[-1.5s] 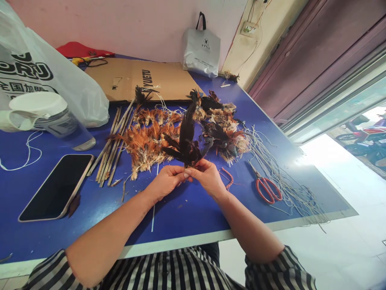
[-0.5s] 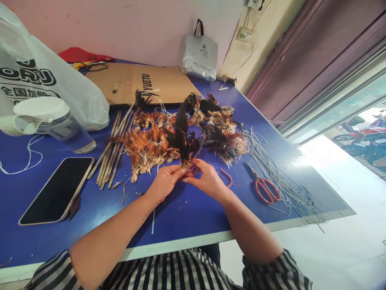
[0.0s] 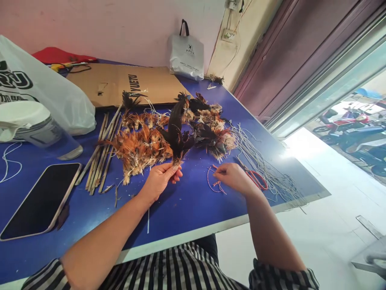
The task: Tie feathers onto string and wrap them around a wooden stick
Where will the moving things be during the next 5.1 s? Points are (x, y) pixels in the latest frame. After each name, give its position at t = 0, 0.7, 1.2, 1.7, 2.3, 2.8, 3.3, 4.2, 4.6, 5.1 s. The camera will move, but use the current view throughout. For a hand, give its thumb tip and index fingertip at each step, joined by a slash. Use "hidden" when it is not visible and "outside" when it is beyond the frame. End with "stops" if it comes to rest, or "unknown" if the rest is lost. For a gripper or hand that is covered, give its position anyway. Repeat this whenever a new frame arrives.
bunch of long black feathers: (177, 139) (174, 142) (173, 143) (174, 144) (171, 141) (213, 162) (202, 143) (212, 187) (187, 144) (188, 146)
thin thread strand: (210, 176) (187, 177) (185, 165) (182, 165) (182, 163) hidden hidden hidden hidden hidden
left hand: (179, 167)/(181, 170) (180, 167)/(184, 168) (179, 169)/(183, 170) (180, 171)/(182, 172) (177, 167)/(178, 169) (183, 184)/(179, 191) (185, 173)/(187, 179) (185, 186)/(183, 194) (182, 169)/(182, 173) (185, 170)/(185, 178)
right hand: (215, 175)/(215, 178) (192, 177)/(194, 176) (188, 166)/(188, 166) (187, 167)/(182, 164) (188, 166)/(185, 163) (180, 177)/(183, 180) unknown

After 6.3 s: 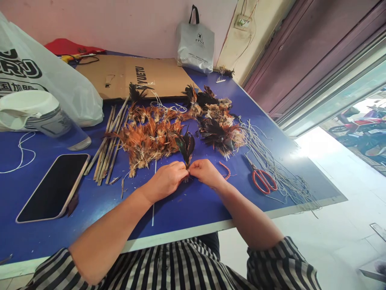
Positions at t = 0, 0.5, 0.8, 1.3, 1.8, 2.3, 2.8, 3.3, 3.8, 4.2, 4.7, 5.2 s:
bunch of long black feathers: (187, 151) (187, 156) (187, 157) (188, 158) (187, 159) (186, 161) (186, 161) (186, 161) (187, 158) (190, 158) (193, 158) (193, 157)
left hand: (184, 175)/(186, 180) (188, 177)/(188, 179) (188, 178)/(189, 181) (188, 180)/(189, 181) (191, 183)/(190, 184) (192, 183)/(190, 184) (190, 183)/(188, 183) (189, 184)/(188, 183) (188, 181)/(192, 184) (186, 186)/(189, 185) (185, 182)/(190, 179) (186, 180)/(190, 176)
right hand: (190, 171)/(190, 175) (192, 176)/(193, 179) (198, 180)/(194, 181) (200, 185)/(196, 188) (193, 178)/(192, 180) (195, 183)/(192, 182) (198, 183)/(192, 186) (196, 180)/(190, 181) (196, 179)/(190, 182) (193, 181)/(185, 181) (193, 181)/(189, 181) (189, 180)/(188, 181)

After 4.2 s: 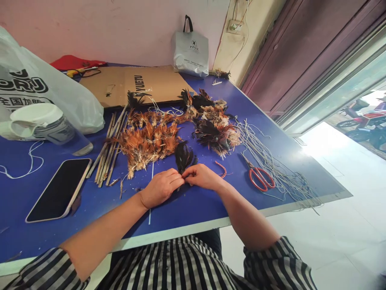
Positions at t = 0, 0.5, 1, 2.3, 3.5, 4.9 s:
left hand: (180, 185)/(184, 185) (179, 181)/(185, 178) (180, 179)/(185, 176) (179, 179)/(183, 176) (174, 178)/(173, 183) (180, 174)/(178, 173)
right hand: (188, 180)/(181, 181) (189, 180)/(185, 181) (184, 180)/(183, 180) (188, 180)/(184, 178) (192, 181)/(190, 184) (185, 174)/(186, 176)

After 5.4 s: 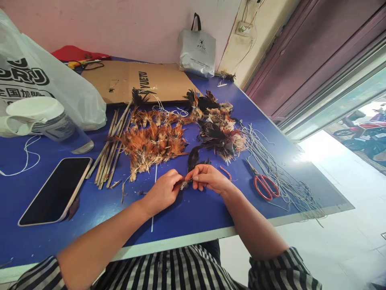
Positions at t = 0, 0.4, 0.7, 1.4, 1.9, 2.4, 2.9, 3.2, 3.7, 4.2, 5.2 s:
bunch of long black feathers: (194, 161) (193, 162) (194, 162) (191, 145) (130, 81) (144, 84) (156, 86) (157, 90) stops
bunch of dark feathers: hidden hidden hidden hidden hidden hidden hidden (222, 138) (222, 145) (200, 151) (193, 150)
left hand: (181, 183)/(185, 187) (180, 186)/(180, 194) (183, 187)/(181, 196) (181, 172)/(180, 169) (136, 105)/(133, 106) unknown
right hand: (193, 178)/(197, 179) (191, 180)/(193, 182) (190, 182)/(193, 184) (192, 186)/(186, 180) (194, 174)/(190, 171) (192, 178)/(188, 173) (205, 161)/(203, 161) (235, 157)/(231, 158) (225, 160)/(225, 162) (208, 169)/(208, 170) (216, 155)/(220, 148)

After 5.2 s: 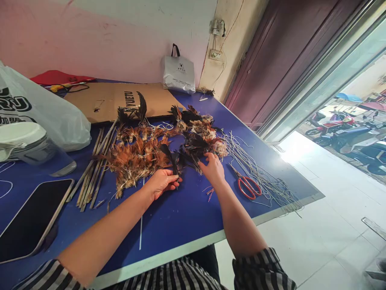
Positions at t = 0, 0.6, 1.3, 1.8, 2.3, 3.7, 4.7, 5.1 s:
left hand: (182, 177)/(180, 178) (184, 177)/(182, 180) (185, 182)/(185, 184) (183, 183)/(182, 185) (185, 180)/(182, 181) (187, 181)/(185, 187) (184, 181)/(183, 186) (184, 182)/(184, 183)
right hand: (200, 163)/(204, 156) (183, 169)/(186, 175) (184, 172)/(185, 173) (185, 172)/(188, 171) (183, 174)/(187, 172) (181, 175)/(184, 174) (180, 176)/(184, 175) (181, 175)/(183, 169)

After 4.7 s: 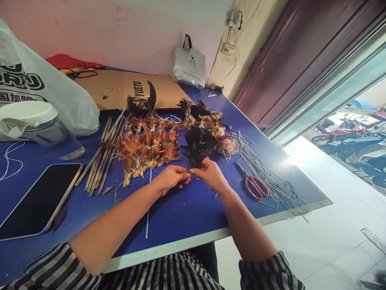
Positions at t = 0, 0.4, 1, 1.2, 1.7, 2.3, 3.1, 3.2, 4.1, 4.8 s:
bunch of dark feathers: (197, 149) (197, 149) (192, 146) (192, 145) (197, 148) (196, 149) (178, 142) (179, 142) (195, 147) (192, 145)
left hand: (194, 175)/(191, 180) (194, 176)/(193, 177) (194, 169)/(189, 173) (193, 170)/(191, 172) (195, 174)/(196, 176) (192, 175)/(193, 180) (184, 162)/(185, 163) (185, 162)/(187, 163) (199, 164)/(200, 166) (193, 165)/(195, 165)
right hand: (190, 170)/(193, 169) (191, 169)/(193, 163) (187, 176)/(190, 159) (187, 177)/(190, 160) (193, 167)/(194, 169) (189, 168)/(193, 172) (205, 163)/(205, 164) (208, 163)/(206, 165) (202, 158)/(201, 161) (201, 166)/(198, 169)

